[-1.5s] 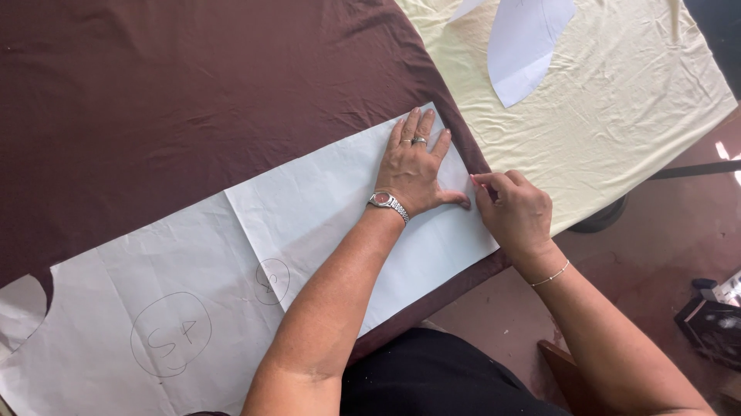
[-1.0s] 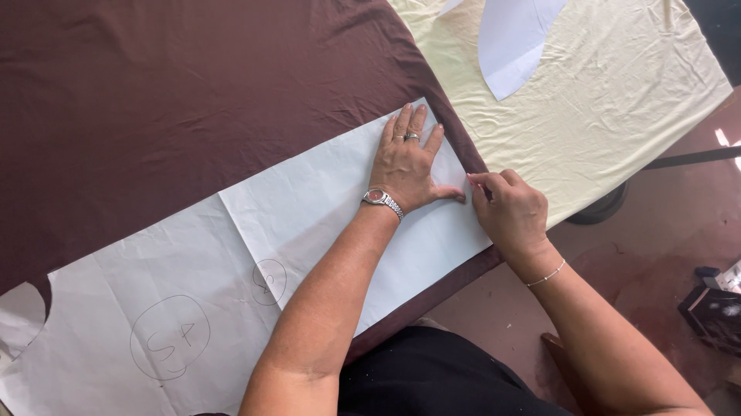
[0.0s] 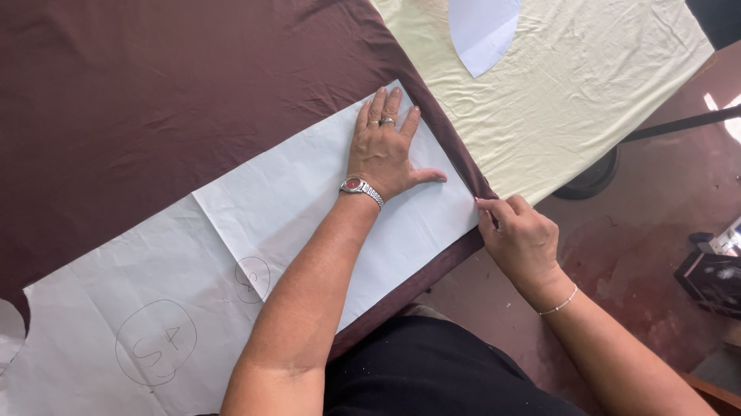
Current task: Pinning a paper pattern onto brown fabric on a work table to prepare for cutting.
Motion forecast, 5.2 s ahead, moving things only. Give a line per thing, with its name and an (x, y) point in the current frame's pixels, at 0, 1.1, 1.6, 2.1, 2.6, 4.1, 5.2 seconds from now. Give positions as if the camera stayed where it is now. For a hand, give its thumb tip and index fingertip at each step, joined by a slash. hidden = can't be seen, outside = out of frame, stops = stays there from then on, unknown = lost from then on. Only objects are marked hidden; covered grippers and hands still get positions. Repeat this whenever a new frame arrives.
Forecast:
large brown fabric with gold emblems: (174, 98) (147, 94) (151, 93) (146, 98) (145, 101) (157, 102) (157, 125)
left hand: (445, 178)/(417, 111) (438, 171)/(441, 118) (441, 174)/(421, 138) (440, 174)/(414, 145) (440, 174)/(414, 141) (440, 173)/(429, 132) (476, 219)/(423, 137)
right hand: (488, 211)/(484, 205) (457, 147)/(452, 130) (450, 142)/(455, 121) (428, 133)/(423, 114) (436, 123)/(433, 94) (504, 216)/(493, 198) (479, 209)/(479, 202)

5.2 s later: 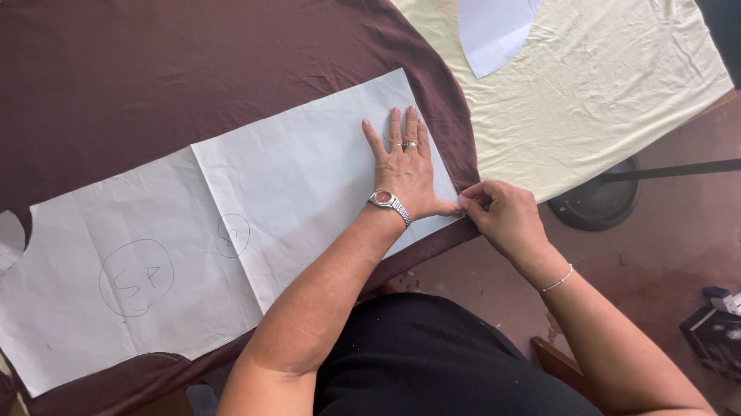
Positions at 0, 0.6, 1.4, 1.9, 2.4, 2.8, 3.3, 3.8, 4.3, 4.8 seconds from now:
large white paper pattern: (220, 233) (220, 233) (220, 233) (220, 233) (227, 246) (253, 232) (244, 234) (222, 228) (220, 218) (161, 105)
left hand: (459, 211)/(420, 123) (457, 210)/(420, 122) (379, 275)/(359, 227) (102, 369)/(78, 357) (47, 376)/(52, 354) (42, 370)/(54, 351) (3, 359)/(17, 347) outside outside outside
right hand: (465, 203)/(466, 196) (458, 179)/(456, 171) (449, 151)/(453, 149) unknown

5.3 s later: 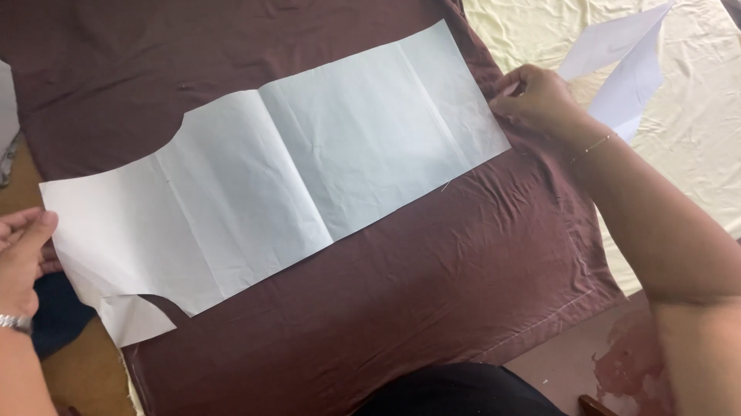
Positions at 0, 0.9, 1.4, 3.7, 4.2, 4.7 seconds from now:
large white paper pattern: (289, 171) (302, 159) stops
left hand: (50, 214)/(44, 214) (114, 257)/(104, 266) (119, 259)/(107, 261) outside outside (95, 365)/(93, 360)
right hand: (497, 105)/(498, 93) (508, 134)/(517, 123) (458, 188)/(456, 193) unknown

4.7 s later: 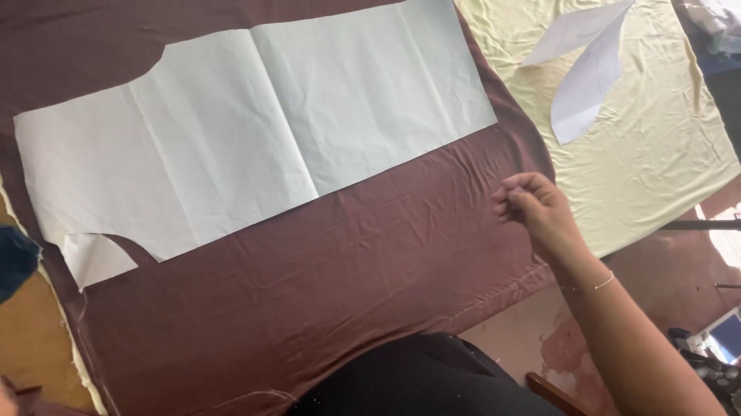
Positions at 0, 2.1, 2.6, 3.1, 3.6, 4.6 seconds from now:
large white paper pattern: (278, 118) (272, 107) (275, 102) (280, 94) (282, 103) (281, 107)
left hand: (39, 339)/(37, 332) (153, 223)/(157, 231) (148, 226)/(150, 224) (153, 222)/(160, 232) (156, 244)/(168, 232) (176, 253)/(165, 236)

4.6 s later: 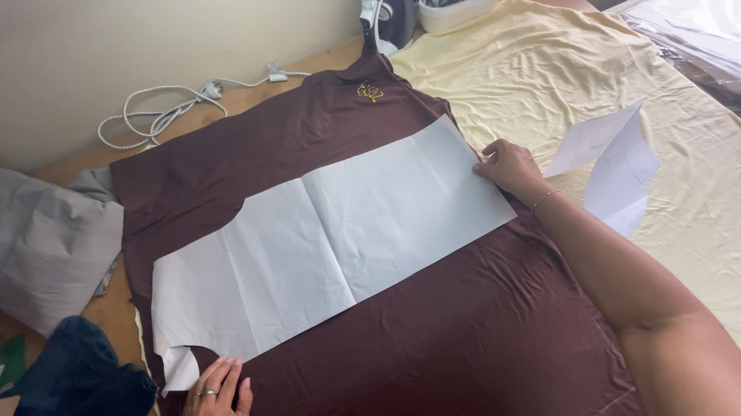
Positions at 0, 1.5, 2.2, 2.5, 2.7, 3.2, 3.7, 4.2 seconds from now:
left hand: (245, 377)/(239, 361) (245, 378)/(239, 361) (245, 379)/(239, 362) (245, 377)/(238, 361) (245, 376)/(240, 361) (244, 376)/(239, 362) (242, 374)/(240, 363) (232, 363)/(239, 360)
right hand: (477, 166)/(484, 160) (448, 179)/(426, 162) (488, 141)/(480, 135) (491, 155)/(492, 145) (496, 172)/(501, 163) (497, 189)/(503, 187) (506, 211)/(510, 198) (518, 230)/(522, 215)

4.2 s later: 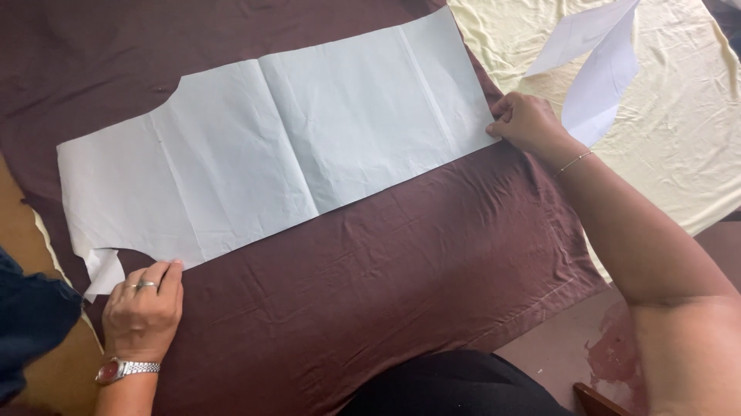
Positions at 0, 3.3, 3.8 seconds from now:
large white paper pattern: (284, 141) (302, 126) (291, 141)
right hand: (489, 131)/(495, 115) (437, 104)/(436, 103) (496, 130)/(501, 114)

